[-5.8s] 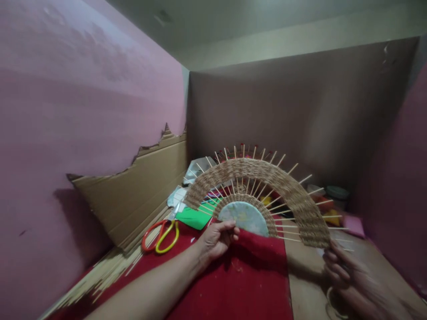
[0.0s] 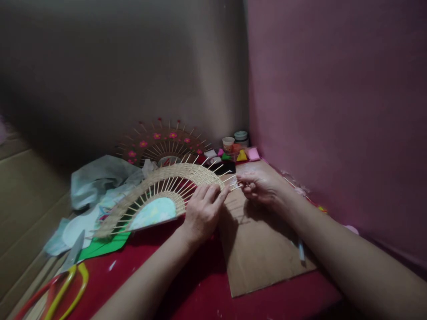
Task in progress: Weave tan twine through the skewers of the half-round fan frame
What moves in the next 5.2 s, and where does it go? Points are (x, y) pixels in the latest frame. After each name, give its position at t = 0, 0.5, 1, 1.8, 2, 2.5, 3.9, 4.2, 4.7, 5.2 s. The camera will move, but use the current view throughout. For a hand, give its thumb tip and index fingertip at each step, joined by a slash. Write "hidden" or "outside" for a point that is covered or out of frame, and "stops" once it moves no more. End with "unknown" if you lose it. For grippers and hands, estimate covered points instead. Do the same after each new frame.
half-round woven skewer fan frame: (164, 184) (165, 183) (167, 184) (170, 186) (171, 186) (171, 186) (168, 191) stops
small bundle of tan twine: (250, 192) (233, 210) (234, 209) hidden hidden hidden (249, 206) (243, 200) hidden hidden
left hand: (221, 198)/(230, 186) (219, 198)/(230, 187) (223, 202)/(230, 194) (232, 202)/(232, 203) (232, 203)/(231, 202) (232, 204)/(231, 198) (230, 220)/(234, 213) (230, 224)/(234, 215) (230, 226)/(236, 216) (229, 227)/(235, 220)
right hand: (235, 176)/(242, 181) (224, 191)/(227, 191) (227, 190)/(228, 187) (224, 190)/(230, 192) (224, 187)/(229, 192) unknown

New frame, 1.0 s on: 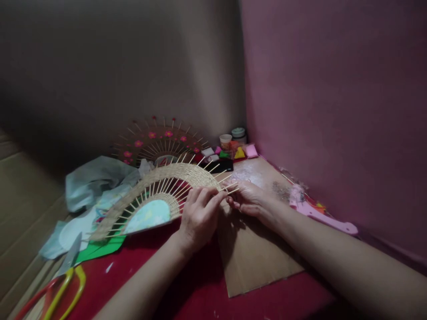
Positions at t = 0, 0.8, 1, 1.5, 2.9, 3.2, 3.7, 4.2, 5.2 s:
half-round woven skewer fan frame: (160, 185) (164, 187) (165, 187) (164, 187) (162, 193) (159, 195) (158, 195) (160, 195) (157, 203)
small bundle of tan twine: (231, 208) hidden hidden hidden (246, 205) (240, 199) hidden hidden hidden
left hand: (219, 202)/(226, 193) (228, 202)/(229, 202) (228, 202)/(227, 202) (228, 204)/(228, 197) (227, 220)/(230, 213) (227, 224)/(230, 215) (226, 226)/(232, 216) (225, 228)/(231, 221) (218, 211)/(219, 218)

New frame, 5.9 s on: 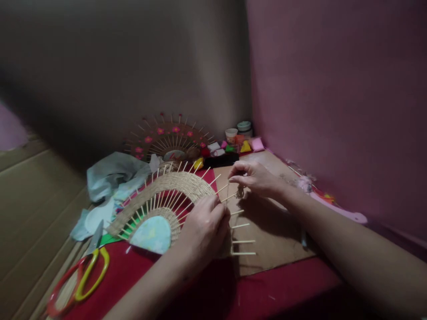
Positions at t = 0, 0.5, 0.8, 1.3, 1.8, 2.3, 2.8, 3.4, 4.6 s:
half-round woven skewer fan frame: (167, 197) (166, 198) (169, 200) (174, 201) (173, 204) (172, 207) (172, 212) (174, 216) (179, 222)
small bundle of tan twine: (242, 190) (246, 215) (239, 223) (239, 228) (239, 226) (238, 215) (234, 203) hidden (239, 209)
left hand: (228, 214)/(227, 221) (228, 217)/(229, 222) (231, 227)/(232, 232) (222, 218)/(228, 214) (226, 207)/(228, 210) (219, 214)/(219, 219) (223, 224)/(224, 230) (226, 231)/(227, 238) (216, 200)/(215, 206)
right hand: (230, 181)/(231, 181) (217, 195)/(218, 195) (216, 193)/(216, 193) (218, 197)/(219, 195) (220, 202)/(219, 198) (222, 195)/(224, 199) (217, 181)/(218, 184) (215, 201)/(209, 200) (221, 200)/(216, 203)

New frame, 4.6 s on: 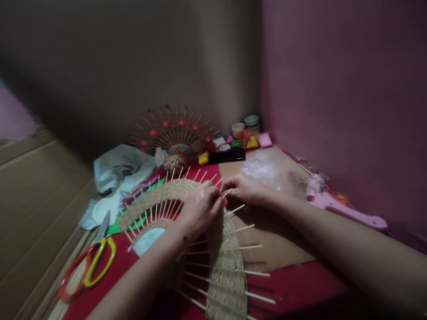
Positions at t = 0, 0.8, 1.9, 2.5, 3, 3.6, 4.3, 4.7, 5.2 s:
half-round woven skewer fan frame: (183, 216) (182, 222) (182, 237) (185, 236) (184, 236) (183, 240) stops
small bundle of tan twine: (246, 206) (230, 192) (235, 196) (233, 193) (229, 186) (226, 186) (223, 175) (214, 189) (218, 181)
left hand: (222, 196)/(221, 202) (226, 211)/(227, 217) (199, 194)/(202, 195) (203, 192)/(206, 194) (196, 184)/(200, 190) (197, 187)/(199, 194) (197, 190)/(200, 196) (192, 190)/(196, 198) (187, 193)/(196, 190)
right hand: (226, 196)/(222, 199) (219, 177)/(219, 181) (211, 191)/(210, 190) (205, 184)/(205, 185) (200, 180)/(200, 180) (199, 176)/(198, 175) (200, 178)/(195, 174) (191, 184)/(190, 177) (186, 191)/(184, 180)

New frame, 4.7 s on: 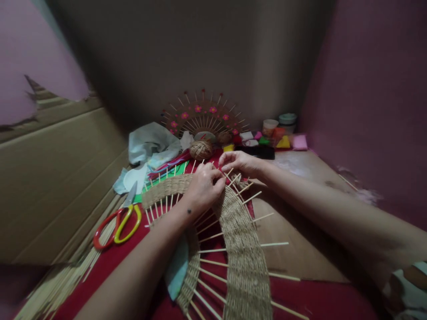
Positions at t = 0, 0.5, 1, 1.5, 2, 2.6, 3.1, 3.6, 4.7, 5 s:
half-round woven skewer fan frame: (206, 224) (206, 223) (204, 223) (203, 223) (201, 225) (202, 226) (202, 225) (202, 225) (190, 178) (195, 177)
small bundle of tan twine: (240, 181) (246, 174) (251, 166) (256, 160) (272, 157) (272, 162) (272, 168) (272, 174) hidden hidden
left hand: (223, 177)/(225, 186) (218, 179)/(226, 178) (222, 183)/(222, 189) (218, 178)/(218, 185) (217, 180)/(218, 186) (219, 182)/(220, 187) (220, 183)/(219, 189) (218, 181)/(218, 187) (181, 134)/(185, 138) (180, 136)/(185, 140)
right hand: (222, 171)/(221, 164) (216, 177)/(214, 166) (224, 182)/(215, 173) (253, 158)/(248, 153) (272, 150)/(267, 147) (234, 192)/(226, 189) unknown

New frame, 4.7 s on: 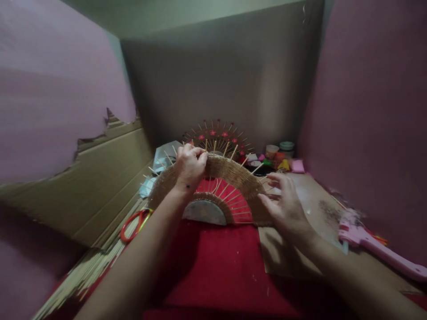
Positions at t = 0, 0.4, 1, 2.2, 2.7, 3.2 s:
half-round woven skewer fan frame: (209, 184) (213, 183) (210, 184) (236, 205) (228, 209) (228, 212)
small bundle of tan twine: hidden hidden hidden (256, 195) (221, 195) (190, 195)
left hand: (206, 152)/(207, 155) (206, 153)/(208, 156) (208, 157)/(210, 160) (218, 180)/(224, 178) (201, 192)/(205, 193) (182, 186)/(182, 190)
right hand: (264, 194)/(267, 177) (270, 181)/(267, 170) (206, 163)/(205, 153) (226, 173)/(225, 168) (213, 183)/(214, 180) (216, 184)/(218, 181)

